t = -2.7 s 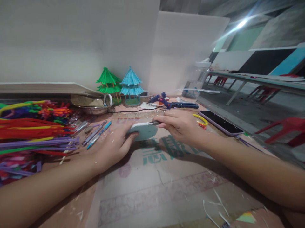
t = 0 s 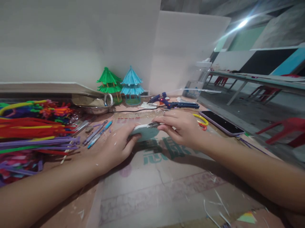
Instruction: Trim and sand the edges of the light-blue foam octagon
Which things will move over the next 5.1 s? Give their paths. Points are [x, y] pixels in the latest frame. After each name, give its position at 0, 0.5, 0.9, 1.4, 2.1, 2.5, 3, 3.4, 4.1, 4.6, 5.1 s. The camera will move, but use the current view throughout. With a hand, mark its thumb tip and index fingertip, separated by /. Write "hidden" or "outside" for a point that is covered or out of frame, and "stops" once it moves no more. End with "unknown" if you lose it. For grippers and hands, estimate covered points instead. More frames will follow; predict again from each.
light-blue foam octagon: [145, 132] [146, 134] [145, 133] [138, 128] [138, 127] [125, 114] [123, 119] [125, 119] stops
pink craft knife: [155, 124] [153, 127] [152, 126] [156, 117] [149, 126] [130, 117] [126, 121] [129, 121] [131, 122] stops
scissors with yellow and orange handles: [200, 121] [200, 121] [200, 121] [200, 121] [200, 121] [200, 121] [200, 121] [200, 121] [200, 121] [191, 118] [182, 109]
left hand: [137, 135]/[140, 130] [139, 136]/[142, 135] [139, 136]/[142, 136] [134, 128]/[134, 123] [135, 127]/[139, 126] [123, 111]/[124, 115] [121, 114]/[122, 117] [125, 113]/[126, 115] [127, 114]/[126, 117] [129, 114]/[129, 117] [128, 114]/[126, 118]
right hand: [158, 127]/[153, 122] [155, 129]/[151, 125] [156, 126]/[150, 124] [158, 118]/[153, 118] [150, 129]/[152, 130] [146, 120]/[146, 125] [132, 154]/[125, 169] [204, 169]/[178, 180] [170, 123]/[168, 124] [190, 120]/[188, 113] [185, 112]/[177, 109]

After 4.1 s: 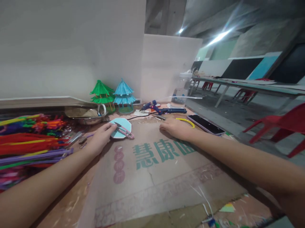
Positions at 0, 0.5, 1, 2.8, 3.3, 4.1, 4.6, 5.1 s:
light-blue foam octagon: [120, 128] [120, 128] [120, 128] [120, 128] [121, 128] [122, 129] [122, 124] [129, 131]
pink craft knife: [124, 131] [125, 131] [124, 131] [124, 132] [125, 132] [126, 133] [129, 132] [142, 135]
scissors with yellow and orange handles: [183, 122] [177, 124] [170, 116] stops
right hand: [161, 129]/[159, 131] [178, 125]/[177, 119] [174, 118]/[168, 115] [171, 130]/[160, 140] [163, 138]/[155, 133] [170, 158]/[156, 147] [137, 136]/[137, 136] [141, 139]/[143, 142]

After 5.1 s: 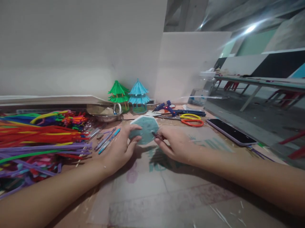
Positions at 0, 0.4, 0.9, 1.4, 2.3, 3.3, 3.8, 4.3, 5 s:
light-blue foam octagon: [144, 130] [146, 136] stops
pink craft knife: [157, 136] [173, 122] [166, 129] [164, 129] [163, 132] [161, 133] [160, 134] [160, 133] [164, 128]
left hand: [137, 137]/[141, 130] [139, 137]/[140, 131] [140, 138]/[144, 133] [139, 140]/[142, 133] [139, 141]/[142, 134] [139, 142]/[144, 135] [140, 143]/[144, 136] [139, 142]/[143, 136] [141, 140]/[143, 136]
right hand: [156, 140]/[158, 143] [168, 126]/[165, 125] [168, 131]/[158, 127] [166, 132]/[161, 127] [165, 133]/[160, 130] [164, 135]/[158, 130] [164, 135]/[158, 131] [163, 134]/[158, 130] [165, 131]/[159, 127]

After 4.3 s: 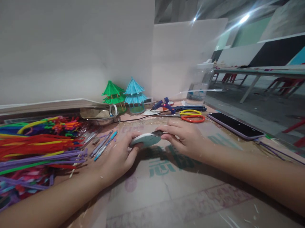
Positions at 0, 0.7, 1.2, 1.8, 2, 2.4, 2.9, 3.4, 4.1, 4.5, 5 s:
right hand: [161, 135]/[155, 130] [163, 130]/[157, 127] [163, 138]/[157, 132] [162, 136]/[157, 131] [162, 136]/[157, 131] [162, 135]/[157, 130] [161, 137]/[155, 131] [161, 140]/[156, 134] stops

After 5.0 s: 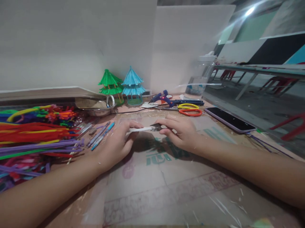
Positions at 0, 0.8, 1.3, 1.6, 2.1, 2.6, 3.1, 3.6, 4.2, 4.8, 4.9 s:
pink craft knife: [157, 127] [156, 129] [156, 129] [156, 129] [155, 134] [155, 135] [155, 134] [152, 136] [159, 121] [155, 128] [154, 128]
left hand: [134, 134]/[141, 128] [132, 134]/[143, 129] [133, 135]/[144, 130] [133, 134]/[144, 129] [132, 139]/[147, 132] [131, 138]/[147, 133] [132, 138]/[147, 131] [131, 139]/[149, 133] [136, 133]/[140, 128] [134, 136]/[143, 129] [133, 136]/[143, 130]
right hand: [159, 131]/[155, 125] [159, 132]/[154, 127] [159, 132]/[153, 128] [160, 132]/[153, 127] [158, 140]/[152, 129] [159, 140]/[153, 130] [159, 139]/[153, 130] [156, 142]/[150, 130] [162, 125]/[155, 119] [157, 130]/[153, 125] [157, 131]/[152, 126]

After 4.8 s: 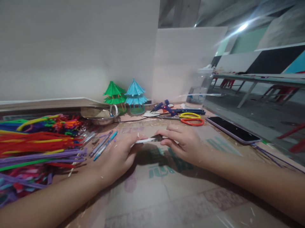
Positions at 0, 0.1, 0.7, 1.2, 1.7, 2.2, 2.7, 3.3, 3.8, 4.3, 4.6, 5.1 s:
light-blue foam octagon: [147, 141] [147, 141] [148, 145] [148, 142] [148, 145] [148, 142] [150, 145] [149, 144] [149, 144] [149, 141] [150, 144] [150, 147]
pink craft knife: [158, 138] [157, 138] [157, 140] [157, 140] [157, 143] [157, 140] [158, 141] [158, 140] [158, 142] [160, 136] [157, 142] [156, 145]
left hand: [137, 145]/[146, 138] [136, 146]/[146, 140] [137, 147]/[149, 143] [138, 146]/[148, 141] [139, 148]/[149, 143] [139, 146]/[148, 141] [142, 148]/[150, 144] [142, 148]/[149, 144] [142, 148]/[149, 143] [141, 146]/[148, 141] [142, 148]/[150, 143] [140, 149]/[150, 144]
right hand: [161, 141]/[156, 134] [160, 141]/[155, 136] [161, 141]/[155, 137] [160, 144]/[154, 137] [160, 146]/[154, 141] [161, 143]/[155, 138] [161, 143]/[155, 138] [161, 144]/[155, 138] [161, 145]/[156, 140] [162, 140]/[156, 135] [160, 146]/[154, 139] [160, 148]/[154, 141]

